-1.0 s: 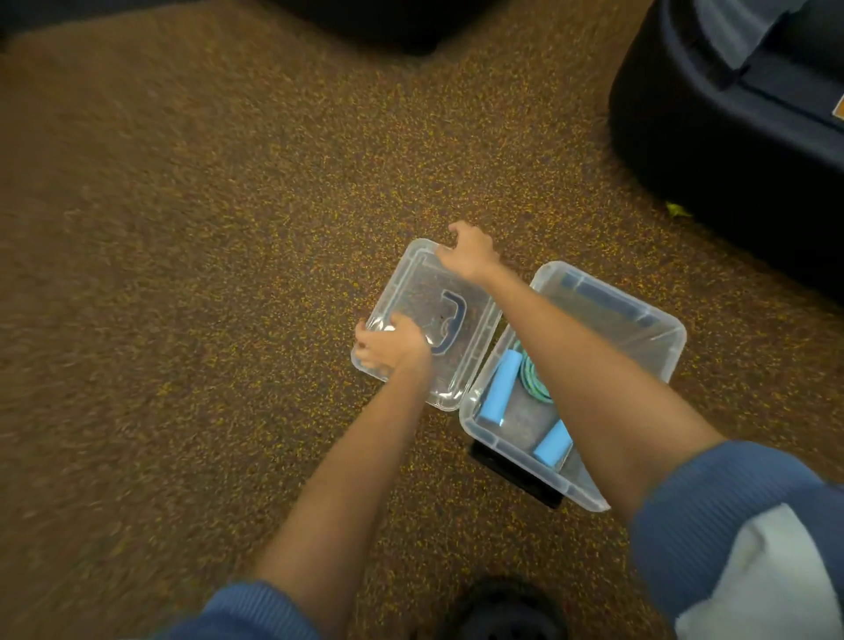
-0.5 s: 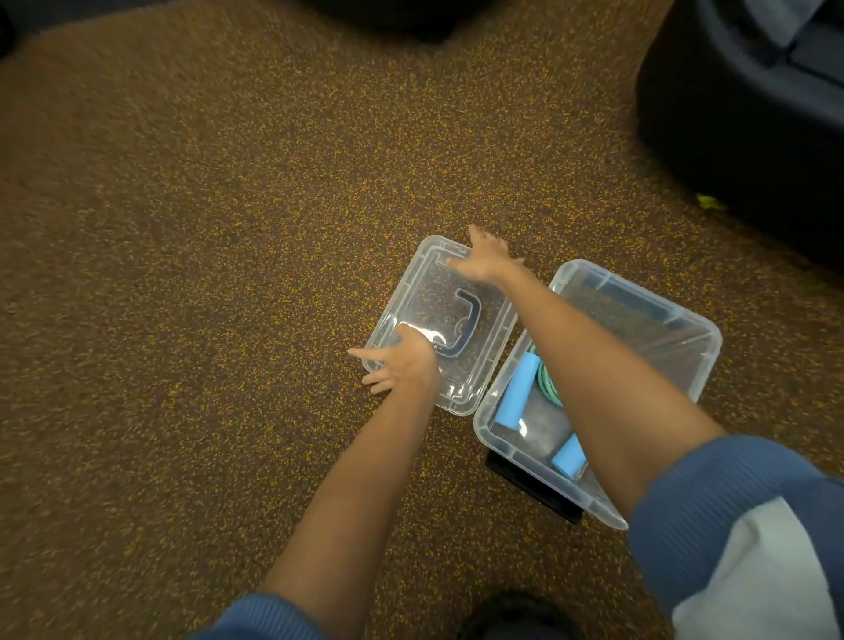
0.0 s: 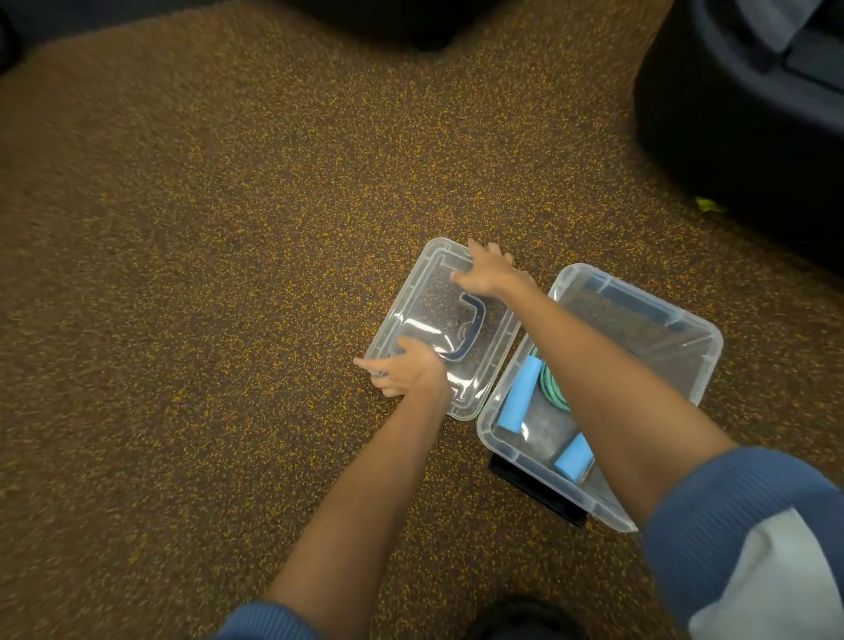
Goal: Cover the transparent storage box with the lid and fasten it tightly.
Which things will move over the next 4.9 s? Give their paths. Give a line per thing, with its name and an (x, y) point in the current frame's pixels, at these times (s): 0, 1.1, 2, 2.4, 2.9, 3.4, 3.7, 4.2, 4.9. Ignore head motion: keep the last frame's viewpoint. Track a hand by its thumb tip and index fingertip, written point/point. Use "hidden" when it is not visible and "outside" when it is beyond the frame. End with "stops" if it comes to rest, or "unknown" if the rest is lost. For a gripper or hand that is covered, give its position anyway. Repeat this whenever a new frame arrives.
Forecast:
transparent plastic lid with black handle: (448, 329) (586, 307) (582, 374) (589, 384) stops
left hand: (398, 340)/(355, 364) (569, 390)/(605, 329) (592, 504)/(656, 445) (638, 543)/(656, 465) (644, 530)/(664, 469) (641, 341)/(648, 303) (636, 336)/(632, 289) (636, 338)/(617, 277) (633, 337)/(585, 271)
right hand: (453, 273)/(473, 239) (719, 178)/(643, 233) (708, 308)/(692, 303) (716, 323)/(696, 320) (708, 325)/(689, 309) (690, 286)/(665, 303) (667, 280)/(648, 313) (677, 263)/(655, 284) (694, 294)/(675, 275)

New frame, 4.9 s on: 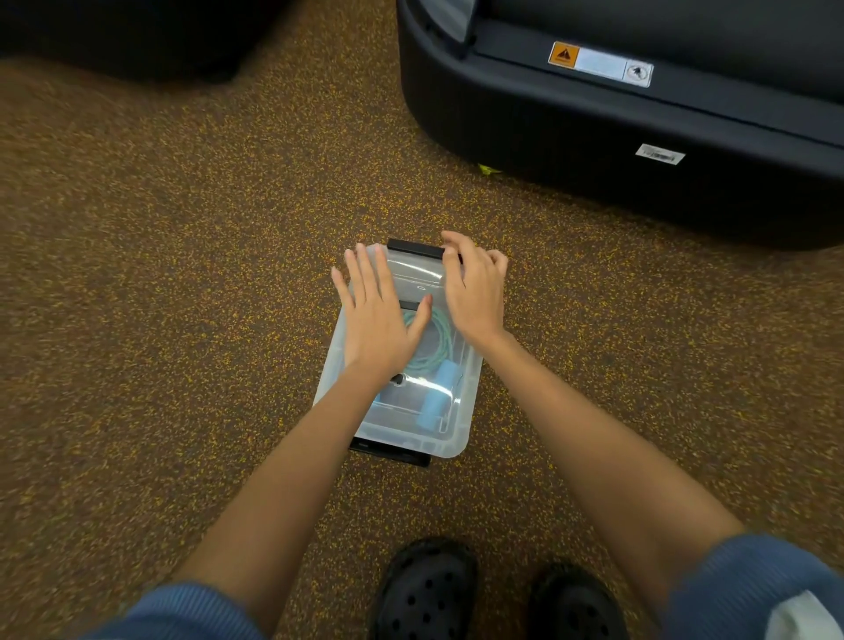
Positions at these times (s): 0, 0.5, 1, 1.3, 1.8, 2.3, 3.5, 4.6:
left hand: (424, 295)/(373, 252) (425, 294)/(365, 254) (426, 295)/(366, 253) (409, 289)/(375, 253) (375, 350)/(358, 306) (363, 408)/(346, 444) (366, 444)/(372, 431) (367, 435)/(383, 426)
right hand: (454, 247)/(445, 235) (459, 254)/(446, 238) (456, 252)/(441, 245) (436, 261)/(431, 246) (385, 340)/(390, 298) (367, 382)/(371, 323) (370, 374)/(371, 322) (370, 373)/(371, 323)

